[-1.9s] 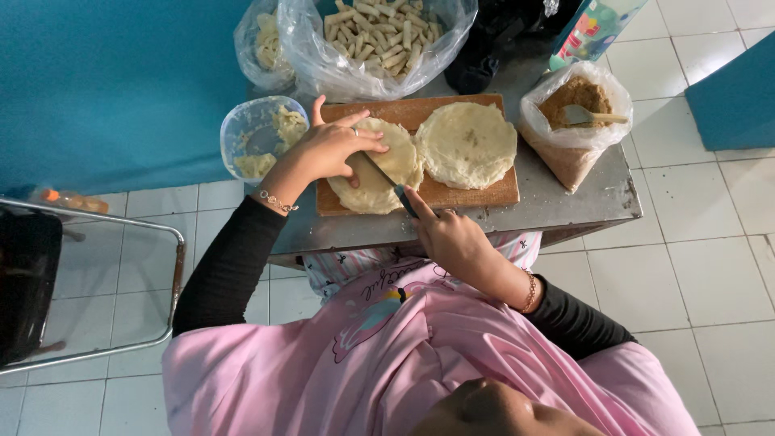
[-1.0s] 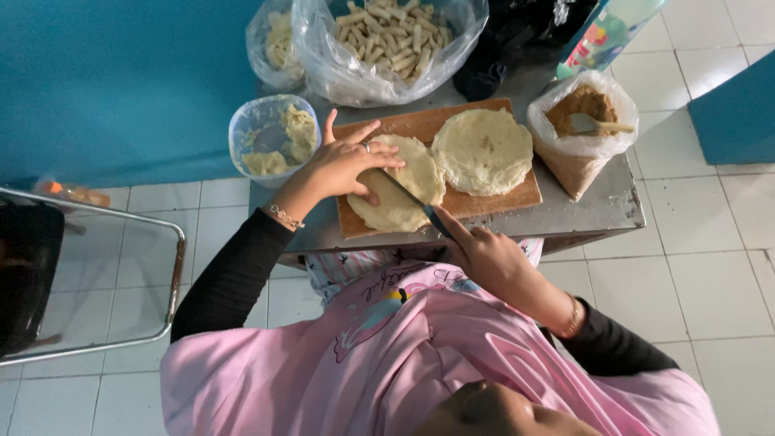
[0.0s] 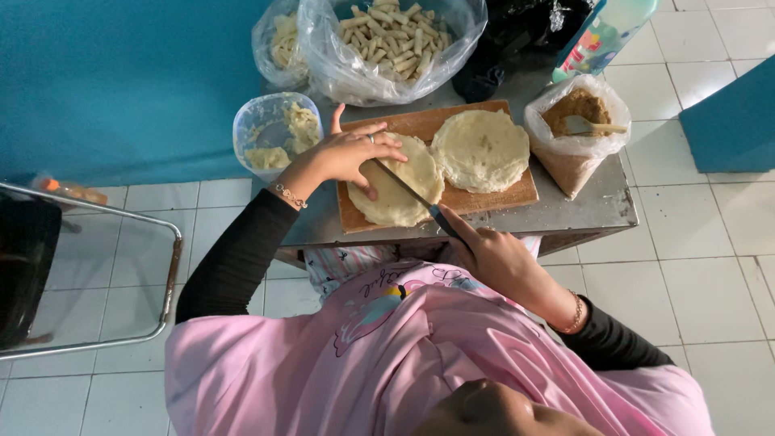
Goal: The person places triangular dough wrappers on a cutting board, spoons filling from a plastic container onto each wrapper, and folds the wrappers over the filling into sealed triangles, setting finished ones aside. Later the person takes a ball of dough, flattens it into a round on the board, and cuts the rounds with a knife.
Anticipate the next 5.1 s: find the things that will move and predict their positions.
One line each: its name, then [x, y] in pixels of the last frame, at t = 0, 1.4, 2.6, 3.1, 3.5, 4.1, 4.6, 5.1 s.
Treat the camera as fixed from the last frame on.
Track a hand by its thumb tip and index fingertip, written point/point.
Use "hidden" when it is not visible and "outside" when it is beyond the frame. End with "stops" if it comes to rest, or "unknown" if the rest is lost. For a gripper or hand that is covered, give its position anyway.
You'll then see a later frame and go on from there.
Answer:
kitchen knife with dark handle: [425, 205] [446, 227] [435, 210] [433, 210] [418, 202] [456, 236] [503, 252] [437, 211]
left hand: [370, 203]/[403, 159] [380, 219]/[416, 169] [357, 201]/[383, 126] [356, 204]/[388, 134] [369, 203]/[402, 159] [376, 221]/[392, 176] [389, 224]/[388, 198] [380, 205]/[376, 196]
right hand: [453, 241]/[445, 198] [475, 270]/[467, 229] [474, 250]/[461, 211] [467, 249]/[457, 209] [442, 238]/[434, 196] [495, 285]/[486, 244] [547, 297]/[532, 251] [480, 259]/[472, 219]

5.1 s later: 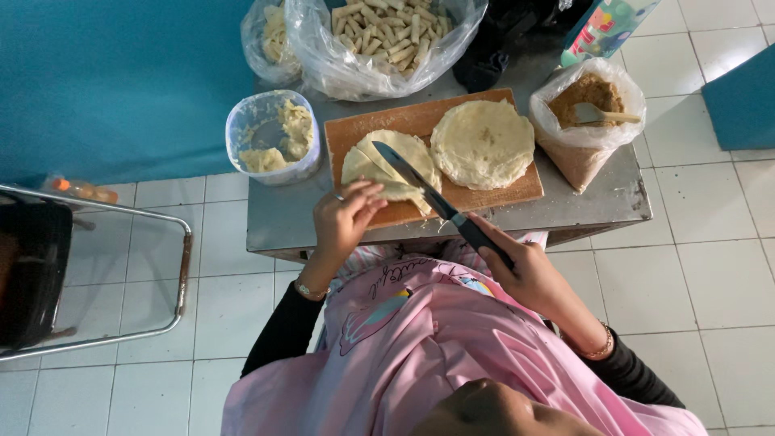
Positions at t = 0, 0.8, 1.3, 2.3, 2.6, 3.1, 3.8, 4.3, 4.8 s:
kitchen knife with dark handle: [441, 205] [427, 206] [425, 205] [409, 190] [421, 203] [427, 208] [403, 187] [433, 213] [413, 187]
left hand: [382, 200]/[379, 190] [390, 229]/[391, 195] [390, 235]/[391, 184] [392, 231]/[391, 182] [389, 227]/[387, 182] [383, 217]/[377, 176] [377, 207]/[379, 172] [371, 210]/[376, 174] [380, 205]/[374, 173]
right hand: [485, 253]/[476, 212] [466, 252]/[455, 210] [460, 248]/[449, 203] [441, 237]/[435, 194] [454, 250]/[447, 207] [463, 254]/[454, 212] [431, 226]/[425, 185] [477, 262]/[469, 219] [456, 223]/[442, 182]

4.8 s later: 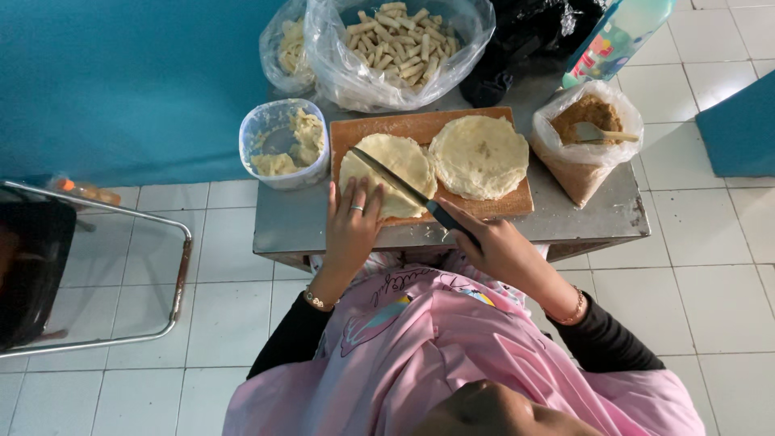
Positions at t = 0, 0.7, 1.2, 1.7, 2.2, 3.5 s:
kitchen knife with dark handle: [417, 197] [411, 198] [420, 207] [419, 216] [415, 213] [408, 204]
cut half of dough wrapper: hidden hidden [361, 178] [341, 137] [371, 187] [351, 186]
left hand: [382, 215]/[379, 183] [383, 219]/[380, 185] [364, 194]/[358, 177] [334, 135]/[326, 157] [374, 203]/[367, 181] [341, 204]/[350, 178]
right hand: [458, 234]/[446, 194] [444, 234]/[435, 192] [455, 249]/[449, 206] [452, 258]/[447, 217] [453, 258]/[447, 216] [439, 242]/[435, 200]

